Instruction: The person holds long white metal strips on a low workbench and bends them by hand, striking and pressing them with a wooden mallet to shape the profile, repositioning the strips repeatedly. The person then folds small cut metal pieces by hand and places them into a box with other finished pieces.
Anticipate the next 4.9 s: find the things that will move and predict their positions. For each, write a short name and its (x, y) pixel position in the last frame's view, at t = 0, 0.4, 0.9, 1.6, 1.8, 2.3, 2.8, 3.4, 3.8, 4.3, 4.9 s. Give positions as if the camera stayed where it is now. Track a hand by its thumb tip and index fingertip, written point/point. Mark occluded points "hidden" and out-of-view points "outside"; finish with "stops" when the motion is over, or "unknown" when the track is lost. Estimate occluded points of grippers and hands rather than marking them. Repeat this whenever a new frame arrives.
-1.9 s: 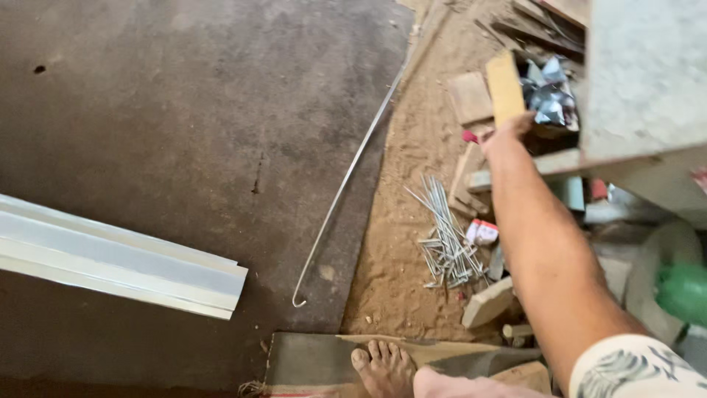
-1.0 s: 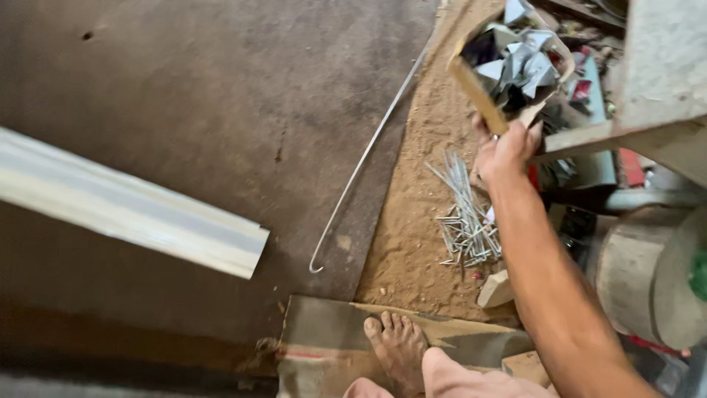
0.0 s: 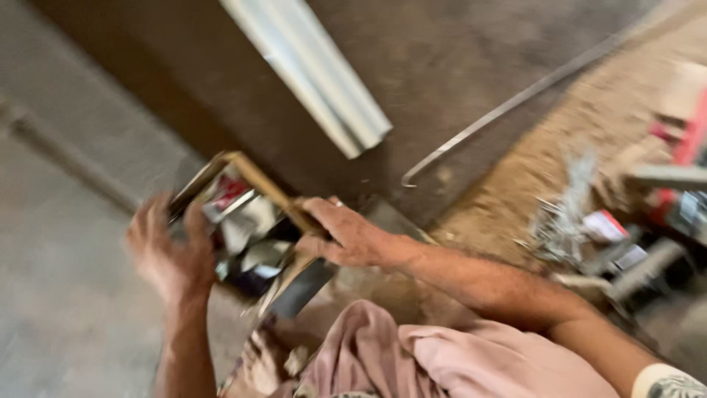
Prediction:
cardboard box of metal pieces: (245, 234) (241, 239) (225, 206) stops
long hooked metal wire: (528, 93) (541, 111) (529, 146) stops
right hand: (314, 243)/(303, 206) (478, 147)/(487, 138) (527, 222)/(530, 200) (500, 345)/(505, 336) (472, 369)/(476, 362) outside outside outside outside outside outside

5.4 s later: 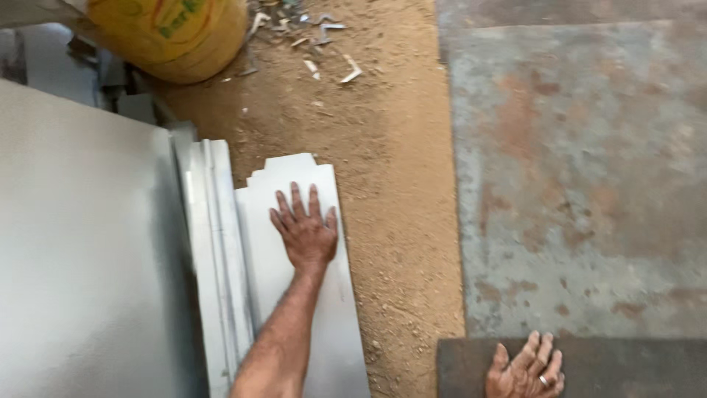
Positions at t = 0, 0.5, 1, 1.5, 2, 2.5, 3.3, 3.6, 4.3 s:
left hand: (332, 210)/(311, 184) (353, 296)/(348, 265) outside outside outside outside outside outside outside
right hand: (501, 340)/(537, 332) (528, 378)/(558, 353) outside outside outside outside outside outside outside

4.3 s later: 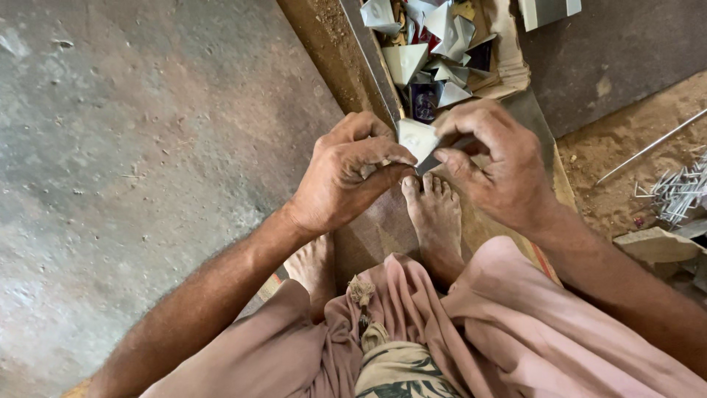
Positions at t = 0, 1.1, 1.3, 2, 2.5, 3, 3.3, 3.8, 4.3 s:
small folded metal corner piece: (420, 144) (414, 154) (414, 154) (408, 169) (416, 174) (426, 140) (523, 162) outside (639, 130)
small folded metal corner piece: hidden (376, 167) (377, 167) (386, 147) (383, 188) (394, 188) (483, 289) outside (552, 397)
left hand: (408, 172)/(412, 154) (410, 189)/(409, 123) (411, 185)/(409, 123) (380, 169)/(386, 129) (381, 158)/(395, 155) (405, 151)/(407, 161) (538, 259)/(513, 221) outside (483, 159)/(461, 120)
right hand: (440, 152)/(448, 138) (420, 174)/(412, 169) (419, 177)/(412, 170) (423, 168)/(427, 168) (421, 146)/(415, 167) (426, 174)/(427, 126) (504, 243)/(541, 186) outside (632, 168)/(651, 125)

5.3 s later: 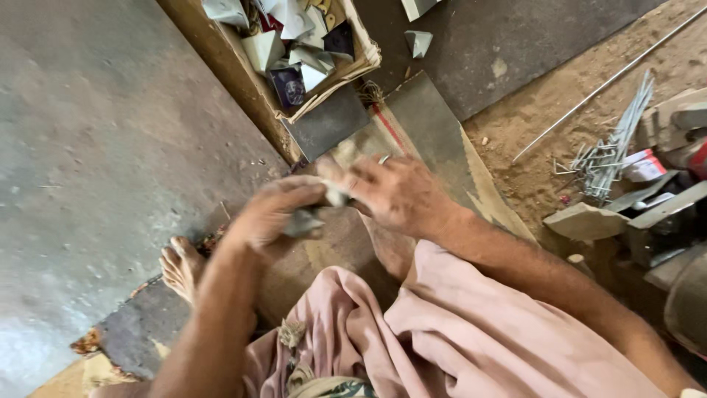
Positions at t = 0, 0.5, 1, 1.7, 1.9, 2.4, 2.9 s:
small folded metal corner piece: (335, 192) (359, 193) (412, 110) (421, 107) (421, 107) (421, 107) hidden
small folded metal corner piece: (303, 223) (337, 220) (368, 175) (391, 161) (396, 172) (390, 165) (427, 111)
left hand: (308, 183)/(321, 181) (350, 191)/(360, 185) (354, 137)/(376, 144) (378, 164)/(382, 170) (384, 167)/(398, 170) (381, 157)/(400, 161) (221, 21)/(221, 3)
right hand: (354, 198)/(334, 164) (367, 209)/(355, 170) (402, 131)/(416, 102) (392, 184)/(395, 141) (392, 189)/(388, 148) (386, 174)/(383, 140) (412, 104)/(422, 85)

